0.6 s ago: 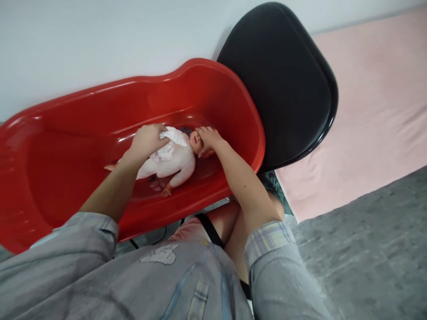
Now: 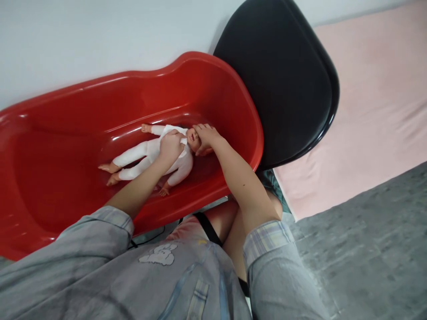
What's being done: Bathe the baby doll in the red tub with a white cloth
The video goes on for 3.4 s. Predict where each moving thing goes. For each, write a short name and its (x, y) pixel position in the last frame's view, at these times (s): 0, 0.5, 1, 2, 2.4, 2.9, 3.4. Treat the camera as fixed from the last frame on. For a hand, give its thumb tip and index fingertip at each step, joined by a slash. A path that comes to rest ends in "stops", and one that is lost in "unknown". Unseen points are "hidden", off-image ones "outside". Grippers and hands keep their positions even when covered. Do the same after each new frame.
white cloth: (181, 143) (186, 152) (181, 153) (170, 154) (179, 146) (181, 148) (185, 149)
left hand: (180, 142)/(185, 138) (192, 163)/(196, 164) unknown

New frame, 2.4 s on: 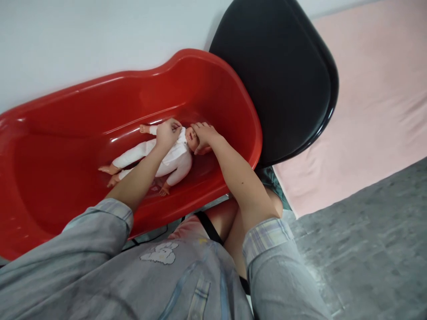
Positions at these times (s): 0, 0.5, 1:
left hand: (180, 128)/(180, 128) (183, 138)/(183, 135) (187, 148)/(184, 147)

